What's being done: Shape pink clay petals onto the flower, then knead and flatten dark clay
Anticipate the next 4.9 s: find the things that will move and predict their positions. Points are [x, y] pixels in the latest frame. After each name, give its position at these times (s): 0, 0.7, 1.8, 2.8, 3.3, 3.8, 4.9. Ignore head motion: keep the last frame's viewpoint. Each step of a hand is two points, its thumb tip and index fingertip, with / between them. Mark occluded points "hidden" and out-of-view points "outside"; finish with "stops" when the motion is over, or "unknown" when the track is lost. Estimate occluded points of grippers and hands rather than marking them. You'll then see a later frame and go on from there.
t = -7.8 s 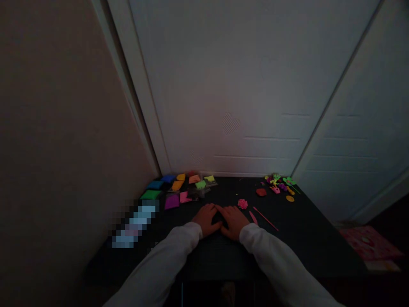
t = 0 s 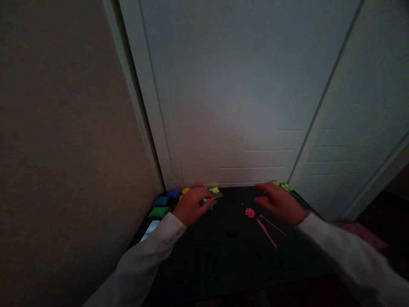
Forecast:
lump of dark clay: [232, 233] [224, 225] hidden hidden hidden [223, 224] [215, 212]
left hand: [213, 200]/[212, 201] [213, 214]/[214, 215] [198, 206]/[198, 205] [195, 204]/[195, 204] [194, 204]/[194, 203] [195, 204]/[195, 203] [210, 211]/[211, 210]
right hand: [250, 208]/[248, 199] [223, 234]/[222, 221] [207, 257]/[207, 232] [206, 249]/[205, 230] [203, 264]/[198, 242] [220, 231]/[220, 219] [224, 210]/[221, 205]

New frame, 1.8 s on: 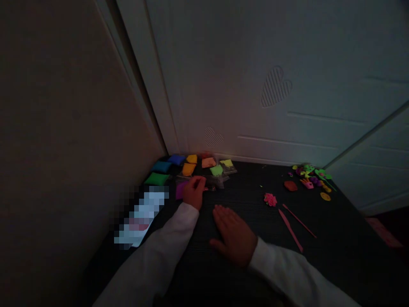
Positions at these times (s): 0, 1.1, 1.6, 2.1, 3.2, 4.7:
lump of dark clay: hidden hidden hidden [236, 212] [229, 196] hidden
left hand: [204, 179]/[205, 177] [201, 176]/[201, 175] [200, 176]/[200, 174] [201, 176]/[202, 174] [220, 189]/[222, 188] unknown
right hand: [211, 246]/[213, 213] [212, 238]/[211, 212] [206, 256]/[201, 225] [231, 217]/[231, 201] [239, 193]/[236, 185] [208, 211]/[214, 188]

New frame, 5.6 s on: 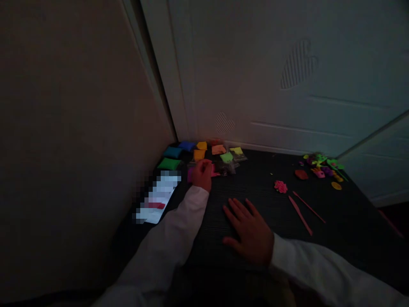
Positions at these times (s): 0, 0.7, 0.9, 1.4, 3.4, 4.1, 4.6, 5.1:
left hand: [211, 161]/[209, 159] [213, 162]/[213, 161] [213, 162]/[213, 161] [214, 162]/[214, 161] [217, 163]/[217, 161] stops
right hand: [226, 239]/[225, 207] [227, 244]/[226, 209] [226, 229]/[226, 199] [225, 248]/[228, 211] unknown

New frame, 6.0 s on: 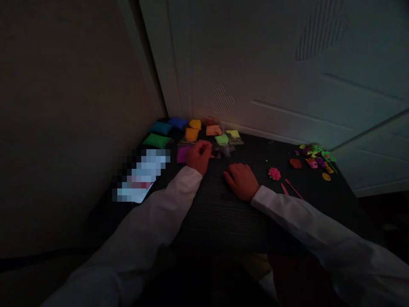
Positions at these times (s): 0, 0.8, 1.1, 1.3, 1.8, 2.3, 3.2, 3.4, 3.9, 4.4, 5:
lump of dark clay: [228, 191] hidden hidden hidden [226, 180] [224, 187] [236, 167] [234, 169] [231, 169] [234, 169] [235, 170]
left hand: [210, 147]/[211, 146] [209, 146]/[210, 146] [209, 146]/[211, 146] [210, 144]/[210, 145] [210, 144]/[211, 144] [210, 144]/[210, 143] [239, 162]/[237, 159] [238, 164]/[236, 164] [234, 163]/[230, 159] [237, 167]/[235, 165] [238, 165]/[236, 162]
right hand: [224, 174]/[228, 175] [208, 175]/[215, 174] [207, 176]/[214, 174] [207, 177]/[214, 174] [217, 172]/[219, 167] [217, 173]/[219, 168] [238, 168]/[242, 164] [241, 168]/[241, 165] [241, 168]/[239, 167] [244, 165]/[240, 163] [245, 165]/[241, 164]

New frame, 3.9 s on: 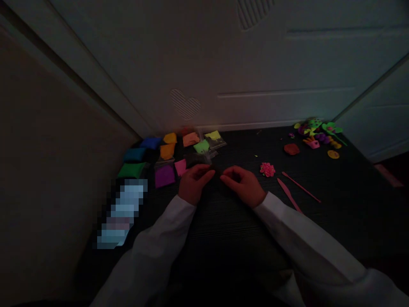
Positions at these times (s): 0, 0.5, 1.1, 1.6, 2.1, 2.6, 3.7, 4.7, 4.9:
left hand: [215, 173]/[212, 167] [219, 177]/[217, 174] [218, 175]/[217, 171] [221, 177]/[218, 171] [219, 176]/[215, 170] [223, 179]/[221, 173] [226, 182]/[222, 182] [227, 183]/[226, 177] [226, 181]/[225, 179]
right hand: [222, 178]/[222, 176] [223, 176]/[220, 173] [224, 175]/[220, 174] [225, 173]/[222, 170] [226, 172]/[223, 165] [226, 172]/[224, 169] stops

